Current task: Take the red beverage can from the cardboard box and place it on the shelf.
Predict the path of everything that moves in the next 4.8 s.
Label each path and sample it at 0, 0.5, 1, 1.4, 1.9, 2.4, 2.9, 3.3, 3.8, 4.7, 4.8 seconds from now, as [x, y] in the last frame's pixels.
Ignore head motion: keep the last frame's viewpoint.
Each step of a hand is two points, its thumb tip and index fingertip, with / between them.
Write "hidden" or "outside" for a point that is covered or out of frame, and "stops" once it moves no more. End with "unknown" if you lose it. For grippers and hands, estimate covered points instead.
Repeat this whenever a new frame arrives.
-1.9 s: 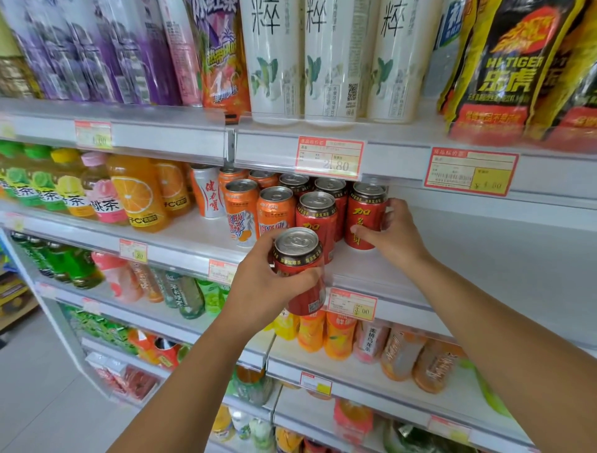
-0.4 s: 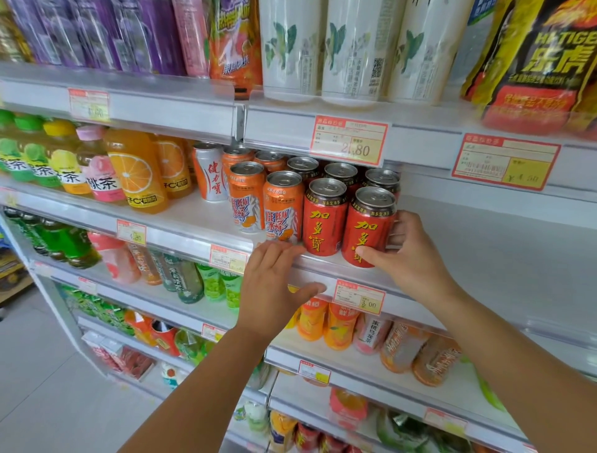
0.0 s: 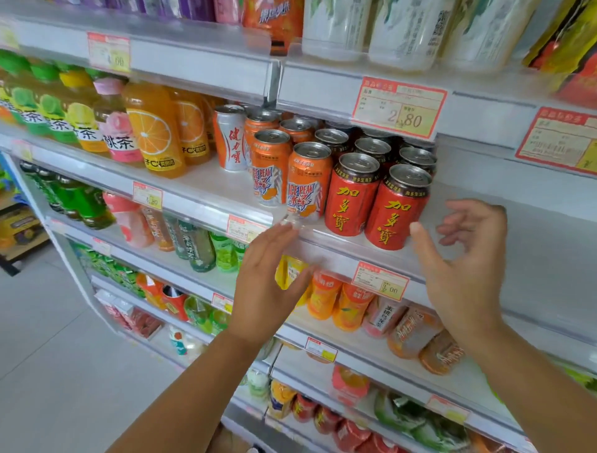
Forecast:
red can with dark rim: hidden [191, 447] [191, 447] [193, 450] outside [195, 416] [231, 345] [386, 305] [495, 228] [461, 184] [458, 182]
red can with dark rim: hidden outside outside outside outside [171, 435] [193, 355] [309, 300] [384, 257] [401, 249] [397, 251]
left hand: [313, 265]/[297, 230] outside outside outside outside [186, 442]/[168, 425] [212, 374]/[192, 328] [330, 320]/[314, 260] [414, 269]/[392, 209] [434, 259]/[409, 202] [427, 257]/[409, 206]
right hand: [413, 225]/[450, 202] [245, 402]/[238, 393] [217, 451]/[213, 438] outside/[190, 444] outside/[190, 446] [199, 438]/[197, 407] [226, 364]/[235, 313] [363, 317]/[387, 257] [471, 229]/[501, 180] [446, 185]/[478, 168] [445, 181]/[475, 164]

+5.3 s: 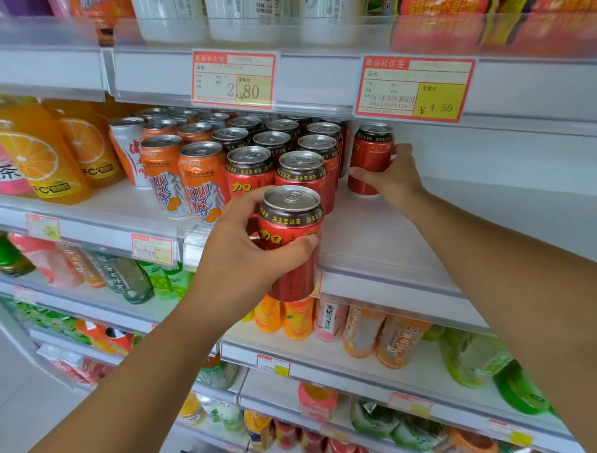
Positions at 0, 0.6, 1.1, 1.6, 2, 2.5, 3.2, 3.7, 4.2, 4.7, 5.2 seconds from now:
red can with dark rim: [370, 160] [368, 153] [366, 152] [363, 139] [363, 139] [363, 139] [363, 139] hidden hidden hidden hidden
red can with dark rim: [290, 243] [282, 236] [283, 239] [359, 214] [385, 187] [367, 167] [323, 167] hidden hidden hidden hidden
left hand: [316, 241]/[293, 190] [304, 232]/[285, 186] [311, 236]/[287, 188] [397, 214]/[350, 167] [321, 249]/[306, 228] [312, 271]/[299, 249] [217, 306]/[220, 285] outside outside outside outside
right hand: [348, 169]/[384, 150] [353, 164]/[380, 147] [359, 163]/[390, 154] [341, 263]/[357, 192] [364, 205]/[390, 168] [355, 180]/[380, 159] [328, 223]/[333, 205] outside outside outside outside

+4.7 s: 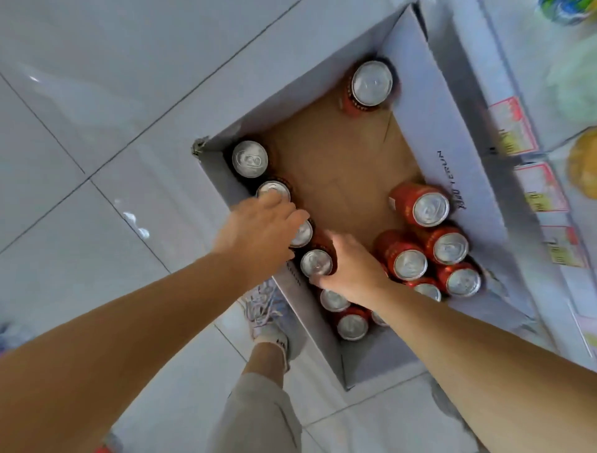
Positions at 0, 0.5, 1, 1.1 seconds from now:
red can with dark rim: [317, 262] [347, 247] hidden hidden
left hand: [292, 257]/[301, 213] [301, 248]/[325, 210] unknown
right hand: [311, 279]/[323, 232] [330, 267]/[348, 221] unknown

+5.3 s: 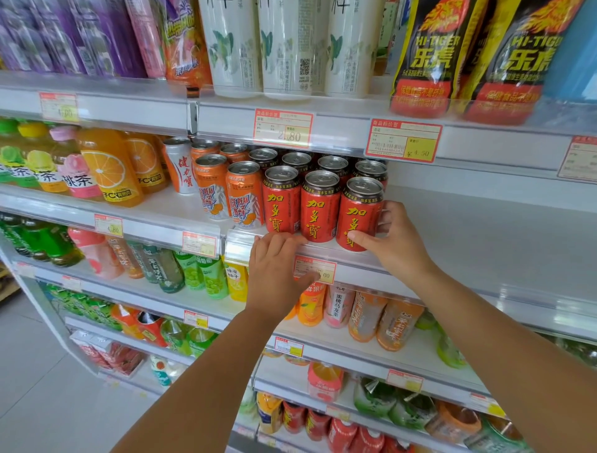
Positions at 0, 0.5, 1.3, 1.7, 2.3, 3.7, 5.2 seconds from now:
red can with dark rim: hidden outside outside outside outside [192, 347] [414, 189]
red can with dark rim: hidden hidden outside outside hidden [152, 362] [336, 252]
left hand: [317, 276]/[302, 243] [229, 325]/[227, 300] outside outside outside [163, 372]/[161, 332] [359, 244]/[348, 218]
right hand: [348, 234]/[373, 207] [316, 305]/[319, 282] outside outside outside [204, 358]/[231, 322] [402, 203]/[427, 179]

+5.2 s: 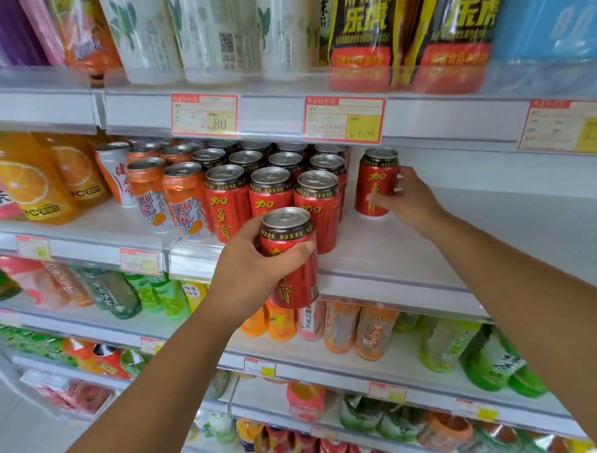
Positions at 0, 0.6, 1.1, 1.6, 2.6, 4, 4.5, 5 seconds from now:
red can with dark rim: [376, 182] [366, 164] [369, 163] [369, 163] hidden hidden hidden hidden
red can with dark rim: [289, 258] [290, 262] [294, 255] [369, 221] [364, 180] hidden hidden hidden
left hand: [311, 246]/[298, 217] [308, 247]/[300, 223] [314, 246]/[300, 216] [365, 243]/[333, 201] [311, 288]/[296, 250] outside outside outside
right hand: [365, 198]/[390, 171] [356, 173]/[379, 153] [361, 220]/[359, 207] [348, 248]/[376, 200] [349, 190]/[377, 174] outside outside outside

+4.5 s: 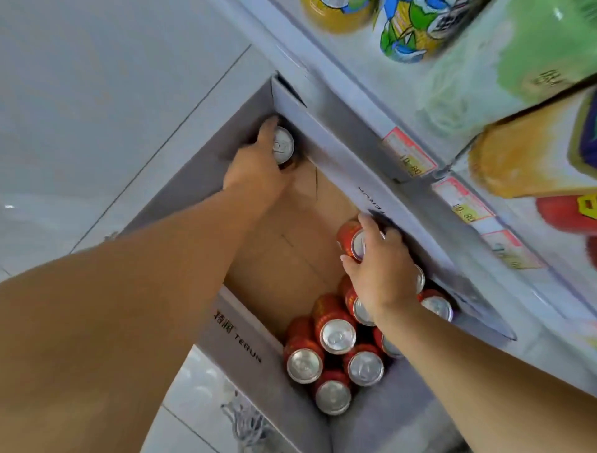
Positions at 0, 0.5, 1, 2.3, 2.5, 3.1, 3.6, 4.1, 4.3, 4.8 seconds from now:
red can with dark rim: [281, 147] [241, 298] hidden hidden hidden hidden hidden hidden hidden hidden
all-red can with yellow lettering: [356, 241] [367, 300] hidden hidden hidden hidden hidden hidden hidden hidden
left hand: [296, 163]/[273, 113] [269, 320]/[232, 247] unknown
right hand: [344, 255]/[365, 210] [354, 336]/[371, 264] unknown

